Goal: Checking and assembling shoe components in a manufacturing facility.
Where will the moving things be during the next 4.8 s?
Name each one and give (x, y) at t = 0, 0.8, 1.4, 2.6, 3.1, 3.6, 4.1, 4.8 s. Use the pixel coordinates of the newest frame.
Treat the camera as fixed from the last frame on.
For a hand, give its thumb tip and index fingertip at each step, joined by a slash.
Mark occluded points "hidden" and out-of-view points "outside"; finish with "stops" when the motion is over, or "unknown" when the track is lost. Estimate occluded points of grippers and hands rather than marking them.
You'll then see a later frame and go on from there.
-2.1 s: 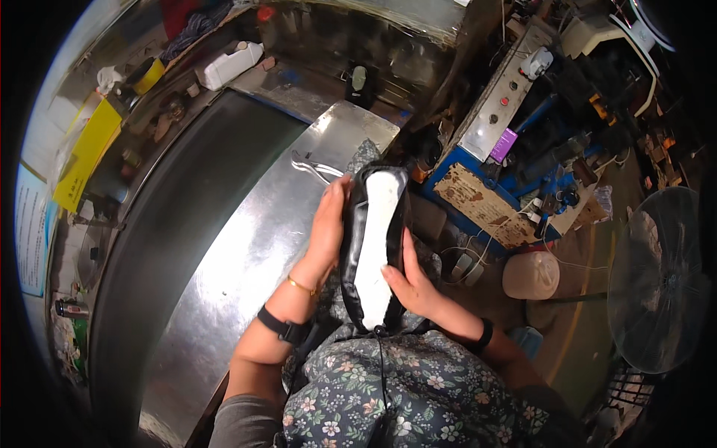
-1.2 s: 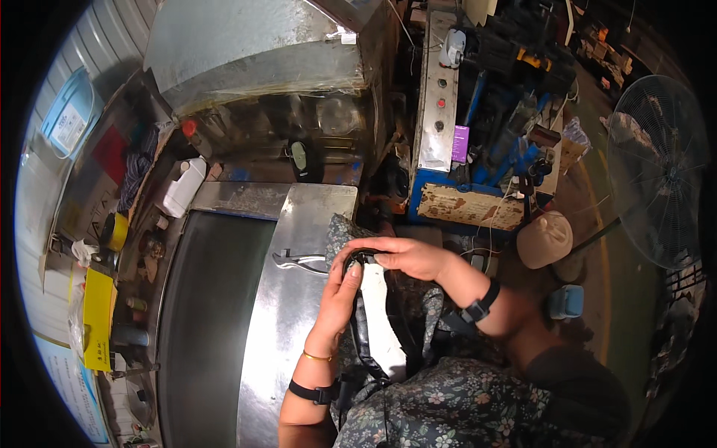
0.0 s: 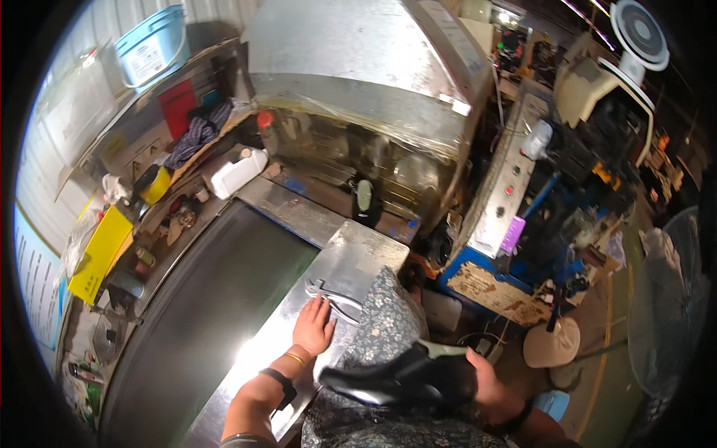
black leather ankle boot on a green last: (406, 379) (347, 181) stops
left hand: (335, 322)/(326, 301) (338, 323)/(333, 302) (385, 376)/(368, 383) (378, 364)/(374, 377) (377, 363)/(373, 377) unknown
right hand: (468, 352)/(443, 355) (365, 297)/(361, 291) (412, 408)/(436, 407) (411, 404)/(430, 403) stops

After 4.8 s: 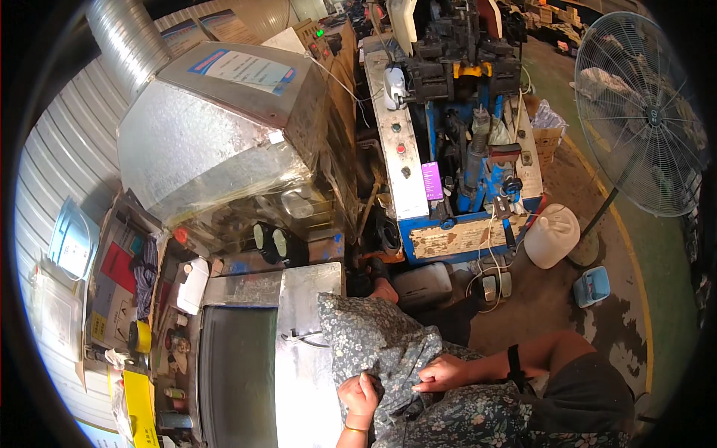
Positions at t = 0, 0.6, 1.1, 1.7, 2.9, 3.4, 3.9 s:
left hand: (364, 374)/(374, 385) (365, 374)/(374, 385) (365, 374)/(374, 387) (365, 376)/(374, 388) (346, 380)/(361, 383) outside outside

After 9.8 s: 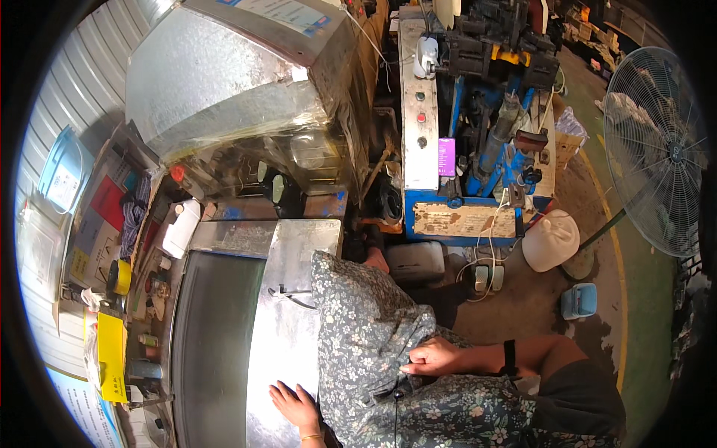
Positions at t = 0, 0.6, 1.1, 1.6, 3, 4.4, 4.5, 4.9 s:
right hand: (405, 371)/(428, 361) (405, 372)/(428, 361) (405, 371)/(428, 361) (405, 372)/(428, 361) (406, 371)/(429, 360) (423, 356)/(445, 349) (428, 352)/(448, 341) (443, 322)/(450, 310)

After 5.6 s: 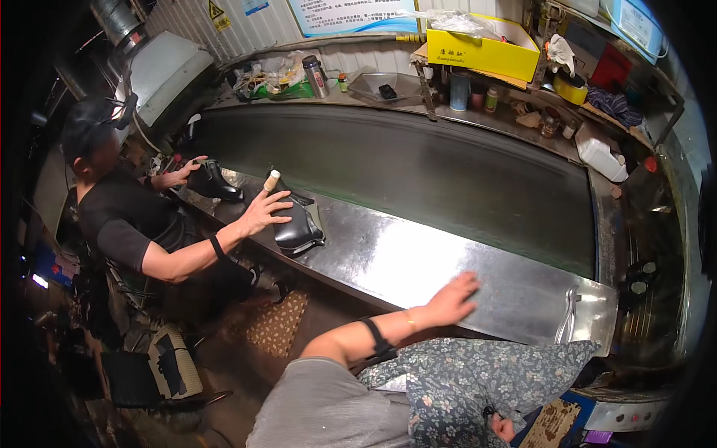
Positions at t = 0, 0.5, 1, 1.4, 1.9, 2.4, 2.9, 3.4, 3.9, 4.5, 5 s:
black leather ankle boot on a green last: (295, 222) (335, 220) (365, 242) (379, 251) (381, 248) (379, 248) (483, 297) (576, 414) (546, 394) (533, 400) (545, 386)
left hand: (470, 304)/(476, 284) (349, 248)/(319, 230) (397, 277)/(396, 250) (364, 288)/(350, 240) (366, 284)/(352, 239) (366, 284)/(351, 240) (442, 347)/(445, 286) (483, 411)/(536, 410) (485, 396)/(535, 391) (498, 399)/(526, 409) (481, 404)/(533, 385)
right hand: (500, 423)/(504, 429) (500, 419)/(506, 424) (492, 426)/(499, 430) (490, 421)/(497, 426) (494, 418)/(501, 426) (494, 415)/(502, 425) (548, 397)/(577, 368) (615, 421)/(617, 394) (558, 429)/(571, 401) (560, 428)/(569, 399) (577, 387)/(582, 367)

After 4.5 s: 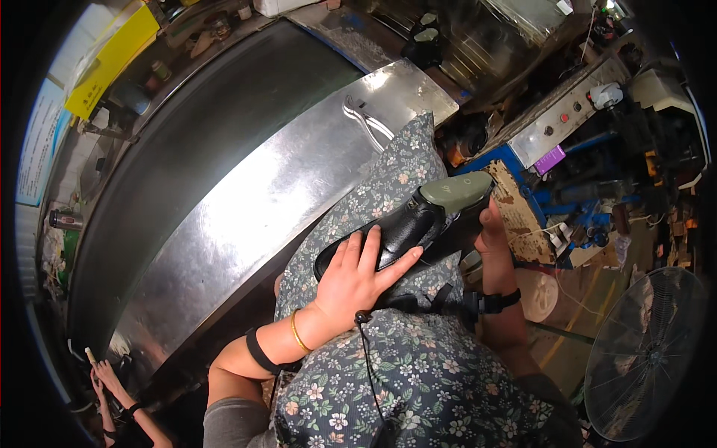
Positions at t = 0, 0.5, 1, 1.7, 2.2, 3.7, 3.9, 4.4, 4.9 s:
black leather ankle boot on a green last: (412, 230) (404, 208) (400, 212) (397, 211) (394, 215) (389, 217) (392, 209) (392, 200) (413, 191)
left hand: (379, 267)/(416, 245) (378, 282)/(387, 222) (372, 289)/(387, 240) (372, 282)/(357, 223) (378, 241)/(357, 196) (370, 268)/(353, 195) (368, 263)/(350, 198) (383, 270)/(372, 203) (385, 264)/(390, 193)
right hand: (486, 212)/(464, 179) (447, 167)/(434, 145) (451, 164)/(436, 145) (448, 158)/(432, 145) (448, 157)/(433, 145) (443, 151)/(428, 145) (440, 148)/(426, 146) (437, 142)/(426, 148) (463, 141)/(443, 136)

